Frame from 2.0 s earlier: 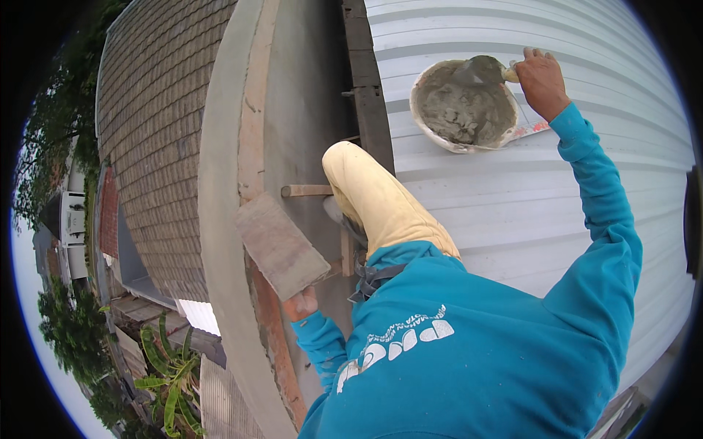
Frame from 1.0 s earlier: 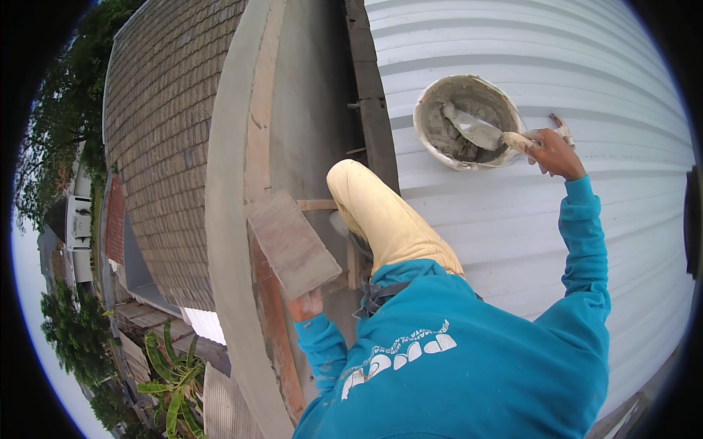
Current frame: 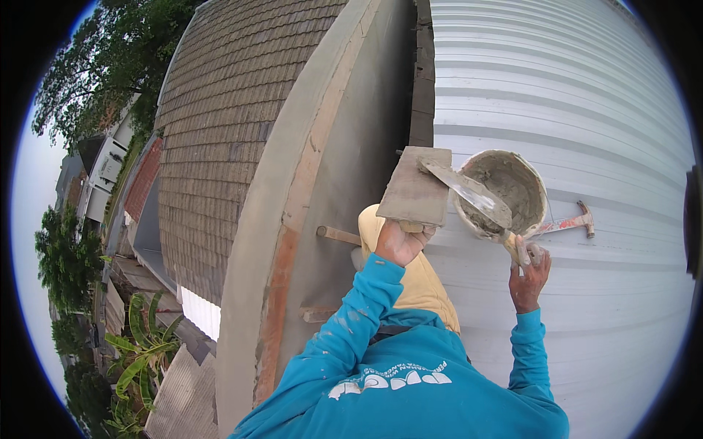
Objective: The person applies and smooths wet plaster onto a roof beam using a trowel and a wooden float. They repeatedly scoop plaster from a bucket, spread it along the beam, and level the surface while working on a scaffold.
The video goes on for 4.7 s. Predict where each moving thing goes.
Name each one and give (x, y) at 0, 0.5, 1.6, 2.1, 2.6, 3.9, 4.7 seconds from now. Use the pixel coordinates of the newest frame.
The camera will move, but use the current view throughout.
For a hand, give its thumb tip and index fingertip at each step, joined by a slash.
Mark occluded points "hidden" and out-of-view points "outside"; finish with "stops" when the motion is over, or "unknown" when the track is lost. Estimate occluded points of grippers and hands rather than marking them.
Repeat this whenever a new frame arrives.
wooden plastering float: (416, 189) (364, 175) (381, 225) (395, 198) (395, 149) (275, 192) (302, 108)
metal trowel with wooden handle: (488, 209) (531, 211) (520, 214) stops
left hand: (399, 194)/(418, 191) (349, 190)/(364, 176) (372, 265)/(371, 236) (311, 293)/(325, 284) (291, 375)/(295, 369) unknown
right hand: (519, 259)/(519, 237) (550, 253)/(554, 228) (412, 224)/(388, 218) (399, 209)/(395, 194) (413, 152)/(398, 148) (281, 189)/(285, 169) (289, 110)/(303, 102)

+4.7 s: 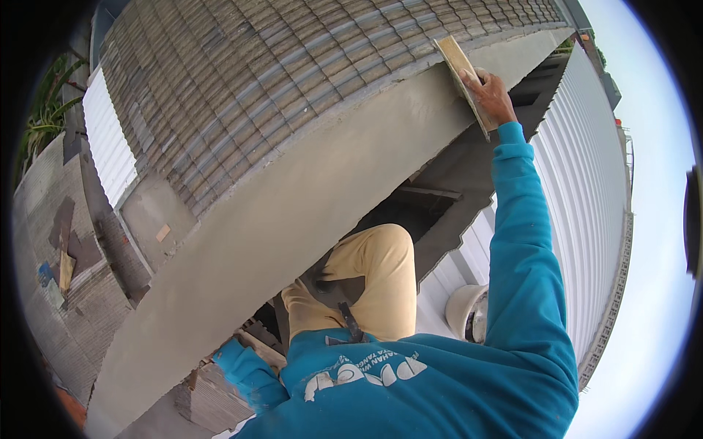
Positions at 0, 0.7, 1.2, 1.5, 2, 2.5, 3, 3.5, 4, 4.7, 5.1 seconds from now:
wooden plastering float: (465, 83) (318, 182) (182, 355) (324, 157) (488, 72) (422, 123) (246, 256) (167, 371) (454, 98) (484, 72) (468, 84)
right hand: (461, 72)/(466, 75) (312, 179)/(348, 165) (189, 364)/(181, 342) (322, 164)/(350, 133) (483, 62)/(486, 64) (415, 112)/(432, 109) (232, 260)/(269, 237) (160, 378)/(159, 349) (469, 90)/(448, 88) (486, 63)/(484, 62) (467, 76)/(465, 73)

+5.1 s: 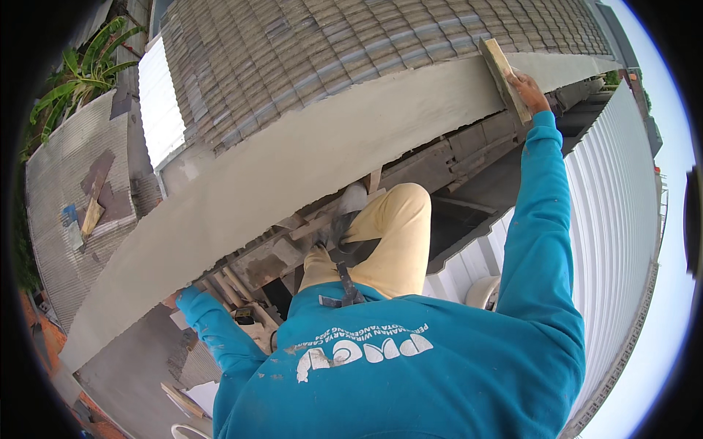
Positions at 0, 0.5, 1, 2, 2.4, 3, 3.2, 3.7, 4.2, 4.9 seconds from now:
wooden plastering float: (505, 80) (417, 104) (250, 183) (194, 227) (248, 248) (120, 323) (99, 321) (91, 307) (85, 316) (90, 319)
left hand: (165, 263)/(158, 268) (168, 252)/(163, 257) (171, 254)/(167, 254) (179, 245)/(173, 250) (231, 304)/(252, 275) (126, 332)/(124, 316) (103, 329)/(103, 331) (98, 315)/(95, 324) (92, 325)/(93, 332) (96, 324)/(96, 332)
right hand: (504, 71)/(504, 73) (409, 94)/(417, 85) (233, 182)/(257, 153) (205, 217)/(196, 215) (264, 241)/(246, 231) (320, 243)/(299, 219) (393, 213)/(371, 191) (433, 205)/(418, 186) (447, 212)/(443, 196) (514, 258)/(511, 249)

